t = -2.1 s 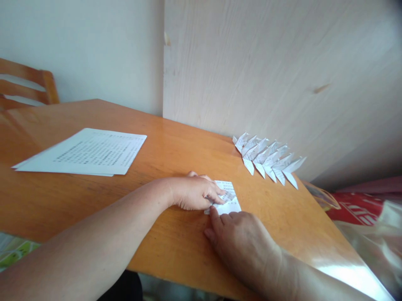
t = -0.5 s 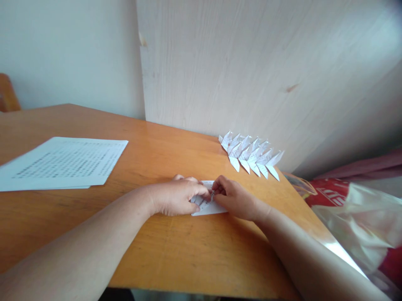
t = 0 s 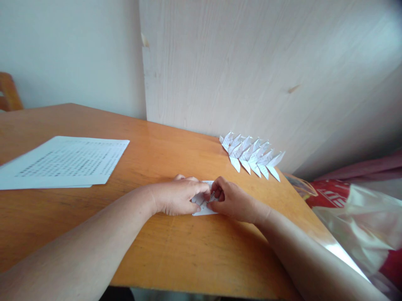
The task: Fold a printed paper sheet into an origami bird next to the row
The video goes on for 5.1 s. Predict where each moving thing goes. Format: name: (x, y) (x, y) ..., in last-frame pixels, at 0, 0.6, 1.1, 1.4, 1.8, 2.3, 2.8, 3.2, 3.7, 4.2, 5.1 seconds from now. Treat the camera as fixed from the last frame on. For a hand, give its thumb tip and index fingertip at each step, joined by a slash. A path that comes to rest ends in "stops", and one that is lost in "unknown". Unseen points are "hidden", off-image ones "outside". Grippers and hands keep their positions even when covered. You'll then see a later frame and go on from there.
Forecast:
left hand: (197, 208)/(207, 203) (197, 209)/(205, 205) (197, 209)/(207, 205) (197, 209)/(208, 204) (195, 209)/(208, 204) (196, 209)/(215, 208) (195, 208)/(214, 207) (194, 207)/(214, 207) (196, 208)/(213, 206) (199, 204)/(208, 198) (204, 206)/(207, 198)
right hand: (214, 204)/(214, 195) (209, 205)/(213, 194) (212, 205)/(214, 195) (213, 203)/(215, 194) (214, 202)/(218, 192) (222, 200)/(223, 190) (227, 197)/(223, 190) (229, 196)/(223, 190) (225, 190)/(224, 189) (220, 197)/(218, 196) (221, 197)/(219, 196)

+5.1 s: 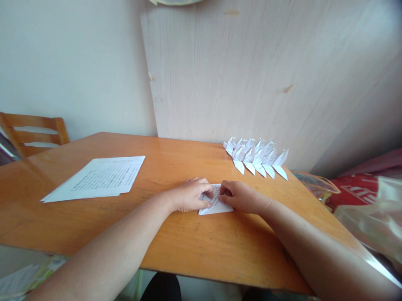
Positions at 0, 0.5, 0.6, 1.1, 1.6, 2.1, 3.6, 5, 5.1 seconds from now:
small folded printed paper: (215, 199) (215, 199) (215, 199) (214, 198) (213, 197) (221, 174) (214, 175) (210, 173) (211, 173)
left hand: (210, 207)/(212, 199) (207, 200)/(212, 200) (206, 200)/(213, 201) (208, 190)/(207, 180) (209, 191)/(207, 185) (215, 170)/(207, 161) (215, 168)/(213, 165) (211, 164)/(210, 163) (211, 165)/(210, 163)
right hand: (225, 198)/(223, 197) (225, 198)/(223, 197) (225, 198)/(223, 197) (225, 187)/(226, 186) (222, 179)/(223, 178) (225, 175)/(219, 170) (223, 180)/(222, 187) (223, 195)/(216, 186) (224, 195)/(215, 186)

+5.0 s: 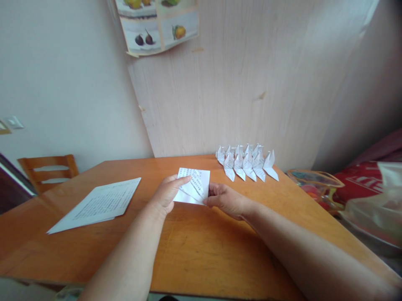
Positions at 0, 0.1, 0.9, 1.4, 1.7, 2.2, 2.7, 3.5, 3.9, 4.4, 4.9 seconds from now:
small folded printed paper: (193, 186) (193, 186) (194, 186) (196, 183) (198, 181) (197, 187) (202, 196) (202, 186) (203, 184) (203, 191) (197, 207)
left hand: (193, 178)/(194, 177) (193, 178)/(195, 176) (194, 178)/(196, 179) (182, 167)/(196, 174) (192, 176)/(197, 177) (196, 180)/(198, 178) (206, 188)/(207, 186) (198, 181)/(197, 175) (197, 184)/(195, 174) (194, 192)/(197, 192) (189, 211)/(192, 209)
right hand: (205, 205)/(197, 198) (206, 206)/(197, 198) (200, 199)/(202, 204) (202, 197)/(205, 201) (203, 195)/(205, 199) (204, 193)/(201, 189) (209, 183)/(212, 187) (207, 190)/(204, 188) (215, 188)/(209, 188) (213, 191)/(208, 191) (209, 213)/(204, 209)

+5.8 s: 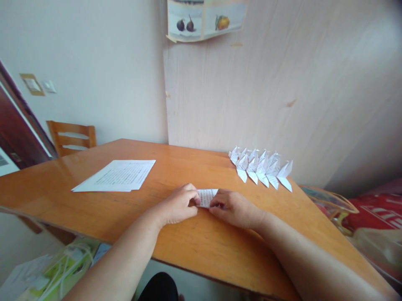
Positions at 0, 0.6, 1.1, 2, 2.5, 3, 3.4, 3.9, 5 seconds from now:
left hand: (193, 208)/(198, 207) (197, 199)/(197, 204) (203, 199)/(193, 204) stops
right hand: (213, 211)/(211, 212) (215, 203)/(215, 203) (216, 204)/(216, 202) (228, 213)/(223, 205) (230, 212)/(225, 206) (229, 214)/(229, 209) stops

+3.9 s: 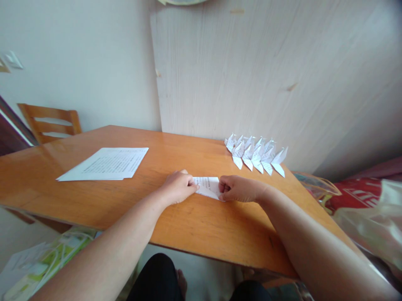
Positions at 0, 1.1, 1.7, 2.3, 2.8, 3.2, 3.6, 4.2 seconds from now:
left hand: (198, 186)/(190, 191) (199, 187)/(191, 190) (197, 187)/(202, 188) (206, 187)/(202, 190) (215, 194)/(202, 188) (205, 190)/(201, 188) (198, 189)/(203, 188) (192, 187)/(201, 188)

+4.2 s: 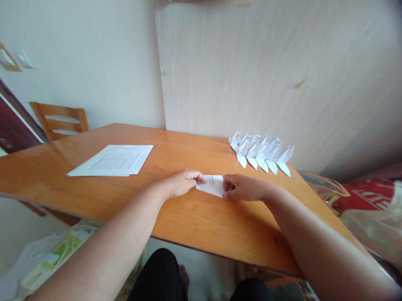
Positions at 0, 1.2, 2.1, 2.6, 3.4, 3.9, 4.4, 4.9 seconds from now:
left hand: (196, 184)/(205, 185) (208, 194)/(221, 198) (210, 194)/(223, 199) (209, 193)/(221, 198) (204, 192)/(215, 196) (189, 185)/(197, 190) (207, 190)/(204, 194) (205, 188)/(204, 188)
right hand: (229, 198)/(228, 193) (229, 198)/(227, 193) (223, 197)/(226, 191) (232, 200)/(231, 194) (224, 198)/(230, 193) (224, 199)/(230, 193) (223, 190)/(229, 190) (224, 182)/(216, 173)

